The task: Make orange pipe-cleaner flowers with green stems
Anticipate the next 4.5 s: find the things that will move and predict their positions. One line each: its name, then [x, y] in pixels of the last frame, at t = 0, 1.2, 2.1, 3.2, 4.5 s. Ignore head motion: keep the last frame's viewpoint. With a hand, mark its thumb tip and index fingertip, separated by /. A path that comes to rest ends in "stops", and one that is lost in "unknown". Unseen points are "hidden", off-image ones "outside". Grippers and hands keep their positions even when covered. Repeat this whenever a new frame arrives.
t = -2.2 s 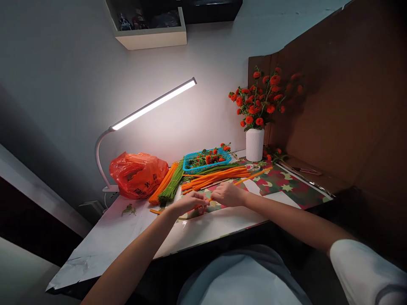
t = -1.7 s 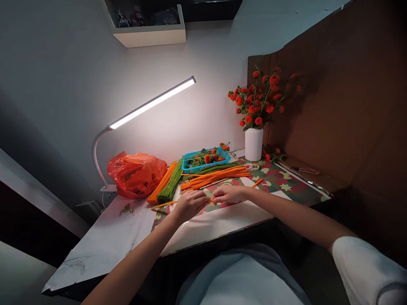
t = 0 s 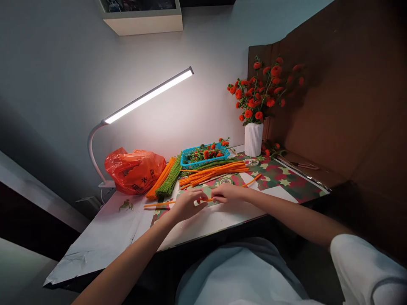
long orange pipe cleaner: [209, 200] [210, 197] [209, 200] [213, 202] [227, 175]
left hand: [207, 202]/[206, 203] [205, 201]/[207, 199] [204, 202]/[206, 202] [207, 203]/[211, 203] [204, 192]/[203, 197]
right hand: [215, 199]/[214, 203] [214, 197]/[215, 202] [211, 203]/[215, 206] [214, 204]/[222, 204] [229, 178]/[233, 182]

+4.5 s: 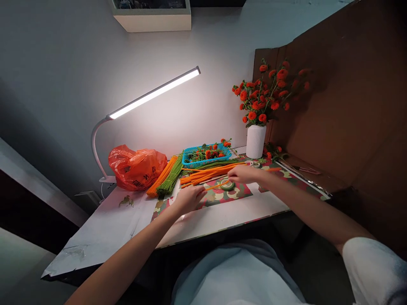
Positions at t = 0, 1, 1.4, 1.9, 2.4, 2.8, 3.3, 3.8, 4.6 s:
long orange pipe cleaner: [229, 175] [243, 171] [243, 173] [243, 172] [243, 173] [243, 173] [243, 173] [246, 168] [239, 159]
thin wooden stick: hidden [191, 170] [212, 165] [207, 167] [205, 168] [205, 167] [208, 163] [219, 181] [232, 195]
left hand: [205, 192]/[203, 197] [203, 183]/[202, 184] [202, 176]/[202, 178] [204, 174]/[204, 173] [204, 175]/[204, 176] [203, 175]/[202, 176] [203, 176]/[202, 176] [206, 188]/[207, 187] [217, 198]/[216, 199]
right hand: [230, 179]/[234, 183] [219, 170]/[218, 173] [214, 176]/[212, 177] [216, 175]/[215, 178] [215, 178]/[214, 181] [215, 179]/[214, 182] [215, 178]/[215, 181] [217, 179]/[219, 181] [216, 185]/[217, 185]

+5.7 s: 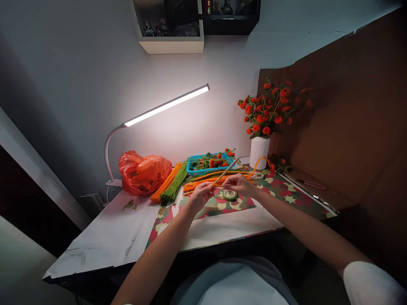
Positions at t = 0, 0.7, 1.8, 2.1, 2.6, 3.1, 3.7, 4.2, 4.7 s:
long orange pipe cleaner: [249, 175] [237, 174] [235, 178] [230, 195] [238, 176] [243, 179] [224, 197] [225, 198] [223, 189]
thin wooden stick: [225, 173] [220, 198] [231, 185] [239, 201] [222, 195] [219, 172] [236, 189] [227, 198] [229, 180]
left hand: [213, 186]/[213, 185] [221, 204]/[218, 206] [218, 199]/[220, 200] [222, 210]/[223, 212] [222, 200]/[220, 202] [215, 189]/[216, 184] [217, 203]/[223, 203] [222, 207]/[226, 205] [218, 196]/[224, 189]
right hand: [222, 187]/[223, 190] [221, 196]/[225, 200] [227, 196]/[230, 195] [227, 205]/[226, 202] [221, 189]/[226, 194] [217, 184]/[218, 186] [228, 195]/[229, 194] [222, 192]/[228, 194] [226, 189]/[231, 192]

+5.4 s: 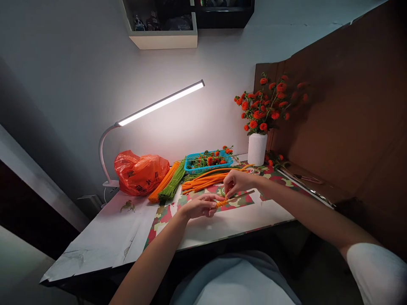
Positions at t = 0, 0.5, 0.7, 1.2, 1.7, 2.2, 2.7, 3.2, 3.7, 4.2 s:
long orange pipe cleaner: [224, 202] [243, 170] [241, 172] [236, 179] [218, 197] [223, 190] [211, 178] [220, 198] [220, 183] [213, 180]
thin wooden stick: [235, 197] [225, 193] [223, 190] [210, 167] [229, 189] [223, 191] [214, 168] [230, 192] [219, 183] [219, 173]
left hand: [216, 206]/[222, 202] [218, 202]/[224, 195] [218, 200]/[223, 193] [206, 185]/[208, 179] [211, 203]/[221, 200] [218, 200]/[224, 194] [206, 187]/[210, 181] [209, 203]/[220, 202] [212, 192]/[217, 188] [208, 188]/[212, 183]
right hand: [225, 199]/[226, 196] [222, 186]/[230, 190] [222, 185]/[228, 189] [208, 172]/[210, 175] [225, 195]/[224, 193] [222, 186]/[224, 187] [212, 172]/[213, 174] [224, 193]/[223, 192] [221, 175]/[225, 178] [217, 174]/[219, 177]

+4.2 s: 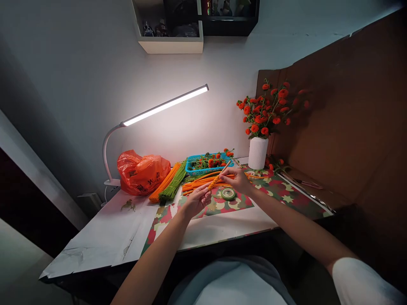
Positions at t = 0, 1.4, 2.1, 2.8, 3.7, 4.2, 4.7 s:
long orange pipe cleaner: [214, 181] [219, 189] [226, 203] [221, 190] [221, 197] [214, 185] [212, 182]
thin wooden stick: [220, 175] [224, 182] [236, 199] [227, 182] [230, 192] [213, 186] [217, 175]
left hand: [209, 189]/[213, 185] [217, 193]/[218, 191] [224, 202]/[222, 204] [216, 193]/[219, 198] [217, 197]/[215, 205] [211, 189]/[208, 195] [210, 187]/[209, 191]
right hand: [219, 176]/[220, 179] [218, 192]/[217, 194] [226, 197]/[233, 199] [225, 194]/[226, 200] [226, 192]/[226, 192] [216, 184]/[217, 187] [216, 180]/[219, 182]

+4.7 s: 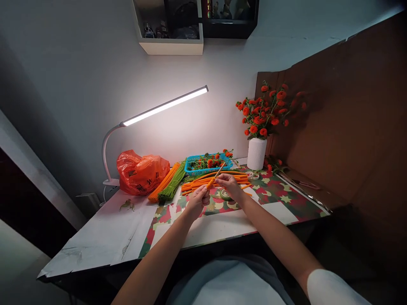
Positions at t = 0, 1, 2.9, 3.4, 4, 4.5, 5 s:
long orange pipe cleaner: [211, 182] [213, 187] [216, 197] [207, 185] [216, 196] [207, 186] [206, 185]
thin wooden stick: [216, 175] [218, 179] hidden [212, 179] [224, 194] [212, 181] [213, 179]
right hand: [215, 180]/[218, 182] [216, 184]/[215, 187] [223, 189]/[224, 189] [219, 181]/[221, 186] [224, 189]/[226, 187] [221, 182]/[220, 183] [220, 183]/[219, 185]

